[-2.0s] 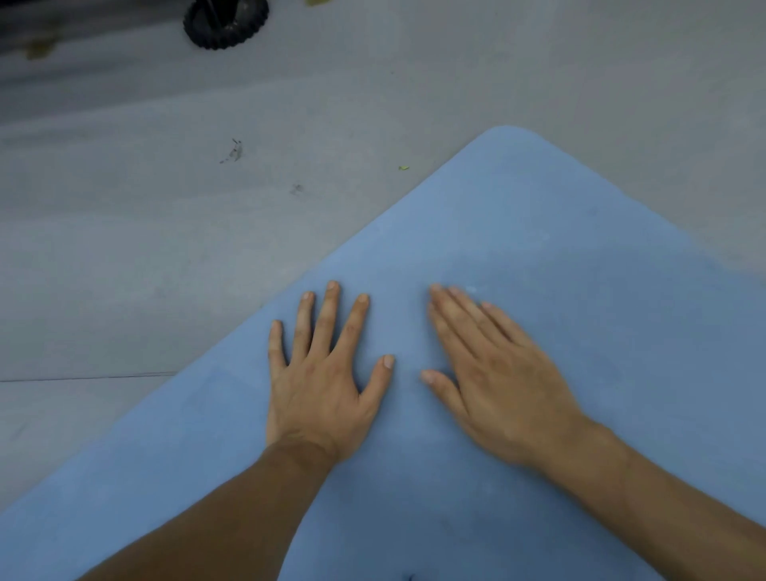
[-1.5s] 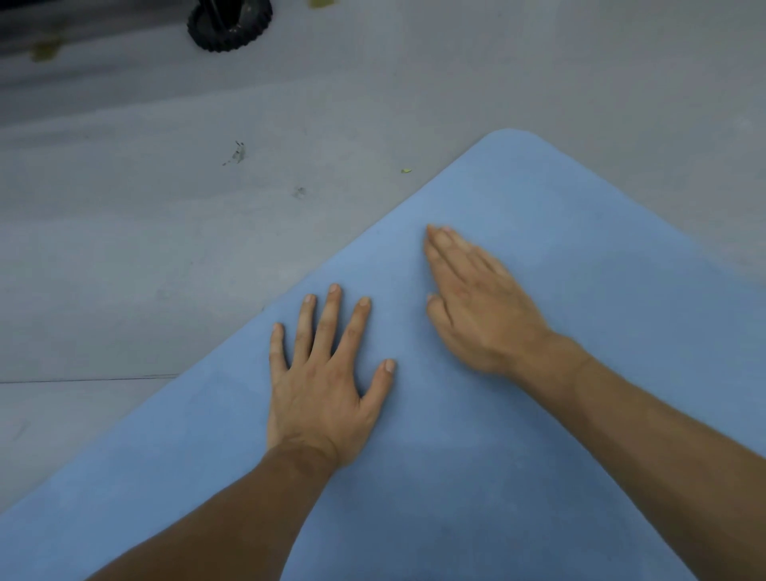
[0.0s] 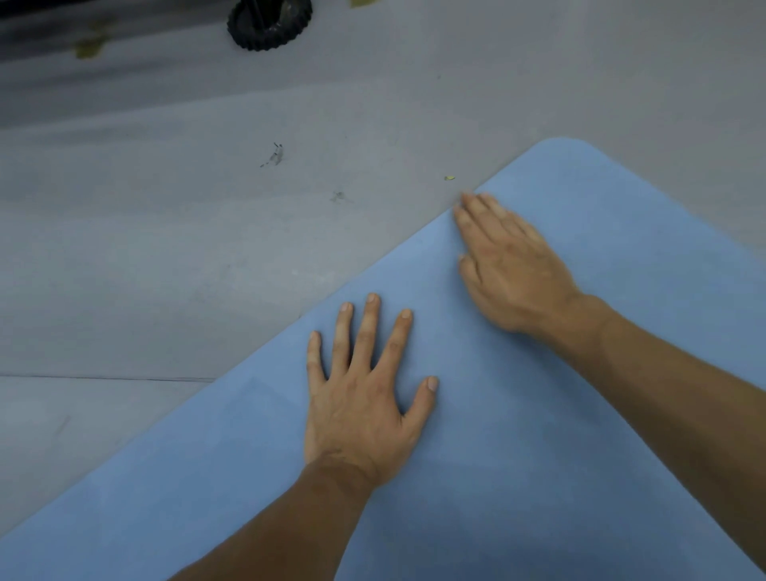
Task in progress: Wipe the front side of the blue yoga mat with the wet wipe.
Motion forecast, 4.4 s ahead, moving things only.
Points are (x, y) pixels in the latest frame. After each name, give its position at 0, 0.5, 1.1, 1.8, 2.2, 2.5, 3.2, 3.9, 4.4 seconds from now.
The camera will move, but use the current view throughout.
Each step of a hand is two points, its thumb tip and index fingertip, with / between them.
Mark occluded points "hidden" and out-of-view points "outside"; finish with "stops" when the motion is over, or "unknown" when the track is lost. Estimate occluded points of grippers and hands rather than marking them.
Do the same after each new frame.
white wet wipe: hidden (498, 333) (500, 244) (586, 155) (492, 262) (600, 171) (525, 288) (413, 305) (524, 287)
left hand: (427, 378)/(403, 312) (426, 379)/(402, 313) (425, 377)/(401, 312) (424, 378)/(402, 312) (424, 378)/(402, 312) (425, 378)/(405, 313) (426, 377)/(402, 312) (423, 379)/(386, 312) (426, 377)/(391, 307)
right hand: (466, 252)/(463, 203) (484, 405)/(471, 337) (471, 290)/(486, 233) (536, 181)/(576, 150) (482, 310)/(479, 249) (561, 203)/(584, 165) (510, 345)/(510, 280) (399, 366)/(399, 295) (491, 349)/(513, 277)

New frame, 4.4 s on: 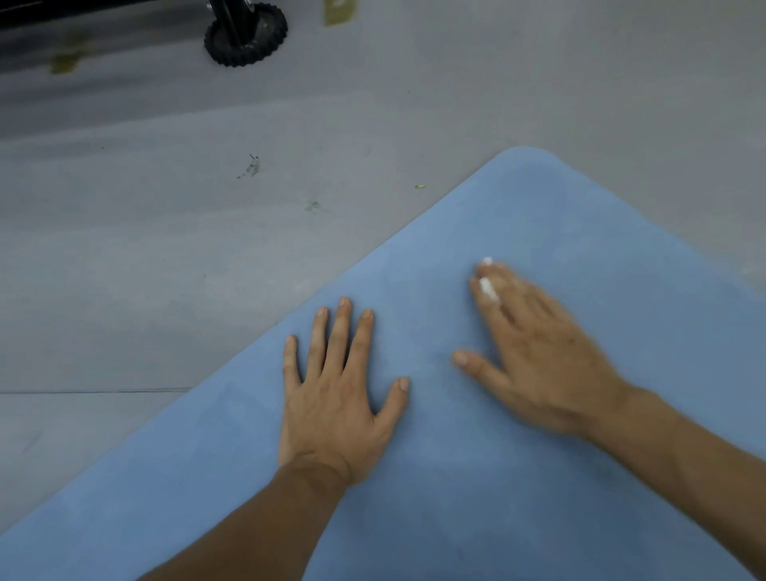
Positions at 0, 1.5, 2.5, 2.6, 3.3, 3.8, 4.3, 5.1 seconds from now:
white wet wipe: (488, 289) (477, 308) (474, 324) (467, 317) (453, 305) (461, 306) (479, 341) (557, 533)
left hand: (399, 378)/(365, 311) (398, 376)/(366, 311) (398, 376)/(365, 310) (398, 376)/(366, 311) (398, 375)/(366, 310) (398, 377)/(369, 312) (398, 376)/(374, 312) (467, 496)/(454, 424)
right hand: (458, 348)/(480, 280) (474, 357)/(499, 292) (464, 378)/(492, 321) (454, 362)/(481, 305) (435, 352)/(468, 286) (456, 375)/(483, 306) (485, 427)/(502, 345) outside/(586, 538)

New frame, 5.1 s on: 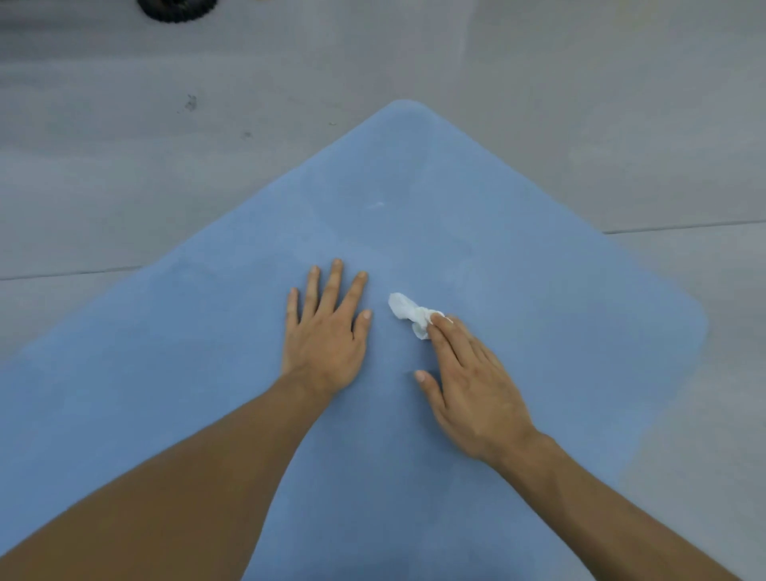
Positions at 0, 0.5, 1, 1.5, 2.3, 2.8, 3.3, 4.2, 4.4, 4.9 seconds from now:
white wet wipe: (415, 314) (411, 325) (446, 353) (438, 432) (432, 469) (494, 336) (439, 490) (477, 493) (528, 394) (477, 510)
left hand: (363, 309)/(356, 270) (367, 351)/(361, 309) (382, 376)/(378, 331) (395, 381)/(387, 333) (409, 383)/(407, 336) (412, 384)/(408, 337) (415, 387)/(409, 341) (432, 405)/(428, 356) (433, 406)/(430, 359) (445, 422)/(441, 370)
right hand: (419, 369)/(433, 318) (408, 391)/(414, 337) (452, 421)/(466, 361) (440, 532)/(458, 441) outside/(443, 487) (487, 399)/(508, 345) outside/(460, 494) outside/(494, 488) (525, 473)/(541, 404) outside/(492, 511)

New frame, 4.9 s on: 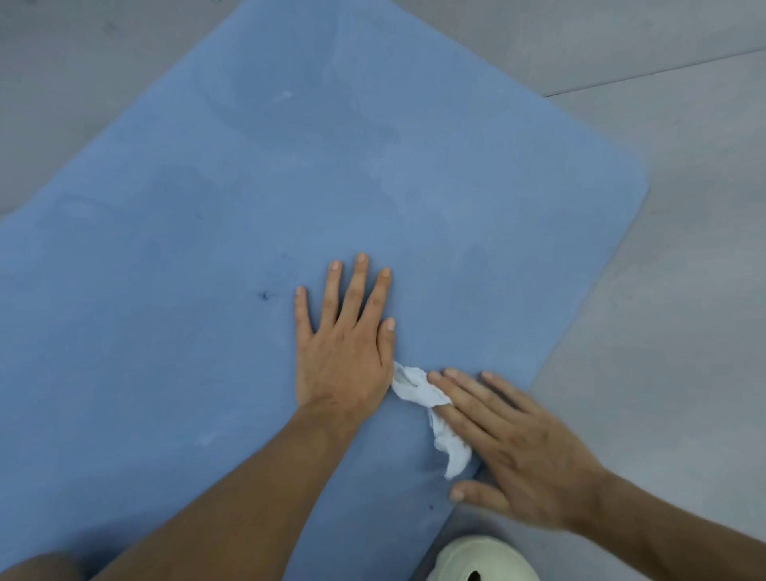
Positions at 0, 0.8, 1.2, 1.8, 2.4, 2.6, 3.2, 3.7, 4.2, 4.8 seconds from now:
white wet wipe: (424, 393) (471, 338) (482, 336) (521, 279) (520, 214) (461, 260) (429, 204) (446, 101) (418, 100) (398, 117)
left hand: (383, 317)/(375, 268) (390, 319)/(382, 270) (391, 319)/(380, 270) (390, 319)/(380, 270) (392, 319)/(381, 267) (391, 315)/(381, 263) (370, 183)/(362, 141) (365, 112)/(357, 76) stops
right hand: (444, 480)/(439, 392) (486, 392)/(488, 335) (486, 412)/(497, 345) (516, 349)/(533, 300) (510, 278)/(536, 229) (464, 326)/(480, 273) (426, 270)/(450, 220) (432, 152)/(457, 114) (426, 142)/(438, 103) (409, 164)/(416, 126)

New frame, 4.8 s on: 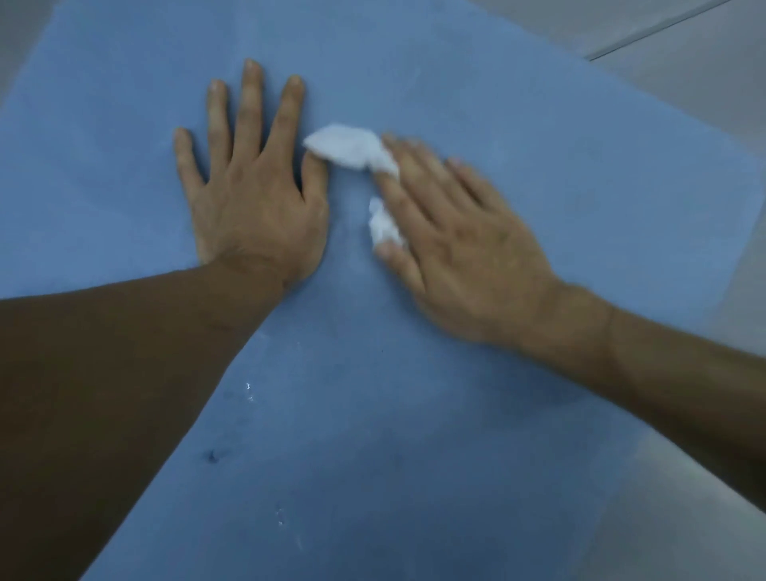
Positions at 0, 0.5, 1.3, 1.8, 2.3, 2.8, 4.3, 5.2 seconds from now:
white wet wipe: (359, 150) (347, 201) (345, 196) outside (354, 198) (386, 143) (503, 149) (584, 188)
right hand: (389, 225)/(390, 152) (371, 292)/(369, 225) (367, 292)/(370, 222) (411, 99)/(430, 32) (382, 286)/(379, 221) (400, 238)/(420, 161) (470, 260)/(518, 174) (534, 298)/(589, 219)

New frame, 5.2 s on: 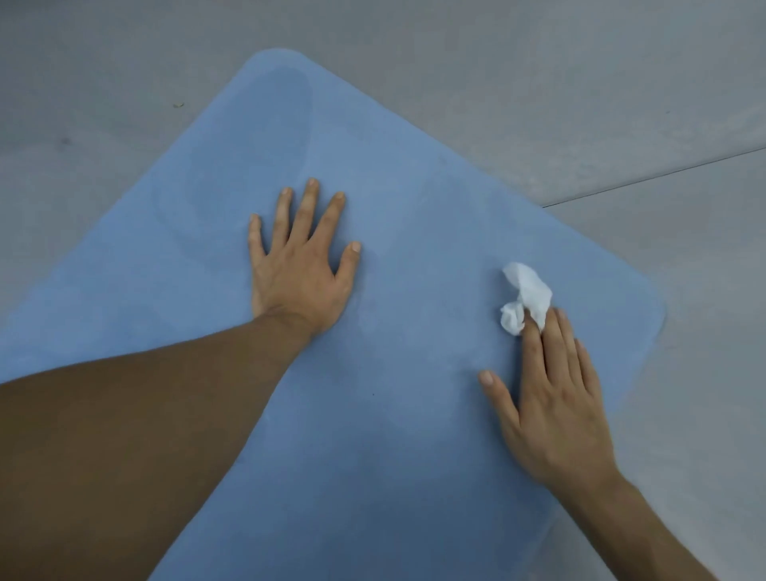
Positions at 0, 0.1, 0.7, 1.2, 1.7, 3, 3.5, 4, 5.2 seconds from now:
white wet wipe: (529, 295) (531, 299) (523, 244) (537, 268) (539, 290) (393, 228) (295, 258) (250, 302) (243, 546)
left hand: (349, 243)/(332, 193) (350, 243)/(332, 194) (350, 243)/(330, 194) (353, 243)/(333, 194) (376, 276)/(358, 228) (329, 340)/(291, 267) (275, 360)/(237, 293) (246, 381)/(216, 322) (225, 573)/(204, 504)
right hand: (488, 369)/(534, 316) (489, 373)/(536, 319) (486, 305)/(535, 248) (503, 305)/(549, 260) (506, 356)/(544, 299) (364, 294)/(406, 237) (299, 321)/(318, 255) (281, 372)/(282, 304) outside/(275, 539)

